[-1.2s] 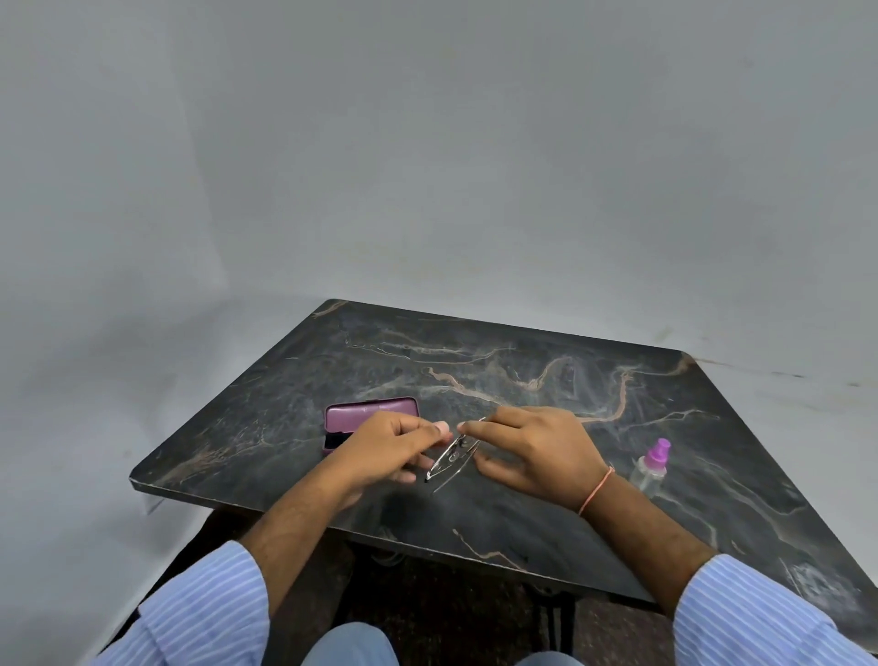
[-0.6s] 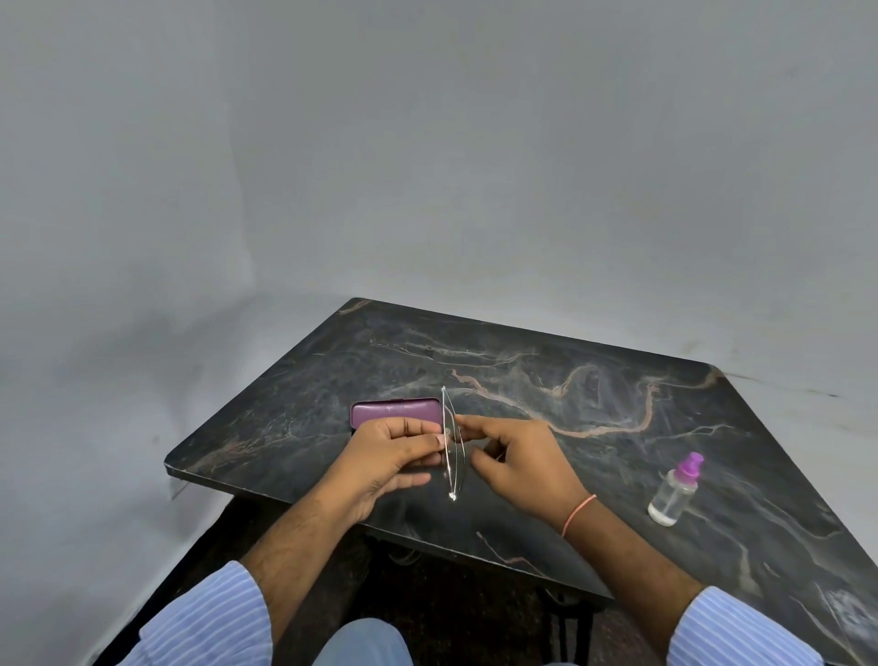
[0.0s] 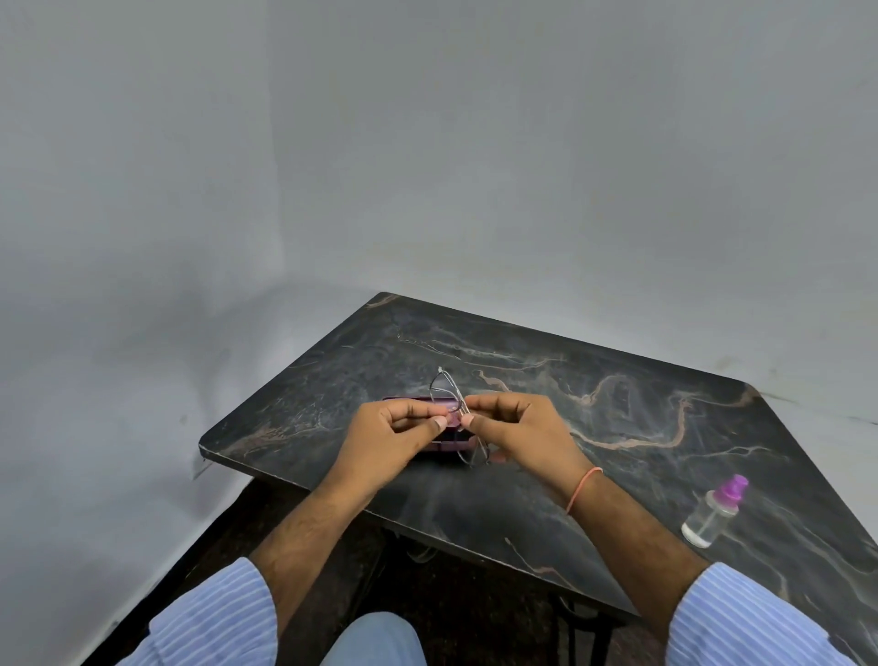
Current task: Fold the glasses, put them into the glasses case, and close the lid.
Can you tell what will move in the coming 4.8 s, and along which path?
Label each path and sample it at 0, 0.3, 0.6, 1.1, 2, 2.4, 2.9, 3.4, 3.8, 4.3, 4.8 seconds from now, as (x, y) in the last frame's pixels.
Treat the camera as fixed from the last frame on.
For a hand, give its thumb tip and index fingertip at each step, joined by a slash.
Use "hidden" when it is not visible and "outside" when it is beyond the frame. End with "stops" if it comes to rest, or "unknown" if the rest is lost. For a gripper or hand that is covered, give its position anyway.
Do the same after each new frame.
metal-framed glasses: (460, 415) (460, 401) (445, 409) (427, 432) (434, 438) (434, 440) (437, 442) hidden hidden hidden hidden
purple glasses case: (431, 426) (431, 426) (429, 424) (432, 423) (436, 428) (436, 429) (438, 434) (504, 467) (556, 487) stops
left hand: (439, 423)/(446, 409) (423, 451)/(371, 385) (418, 446)/(387, 383) (419, 457)/(392, 384) (418, 461)/(397, 389) (420, 463)/(399, 391) (418, 466)/(406, 408) (477, 490)/(477, 451) (516, 472)/(524, 462) (517, 476)/(523, 463) (528, 484)/(503, 431)
right hand: (466, 420)/(463, 405) (475, 399)/(465, 397) (461, 394)/(452, 400) (435, 418)/(428, 424) (445, 423)/(433, 425) (446, 435)/(438, 411) (466, 471)/(463, 405) (528, 481)/(531, 468) (577, 508)/(581, 486) (575, 510)/(580, 480) (569, 516)/(601, 454)

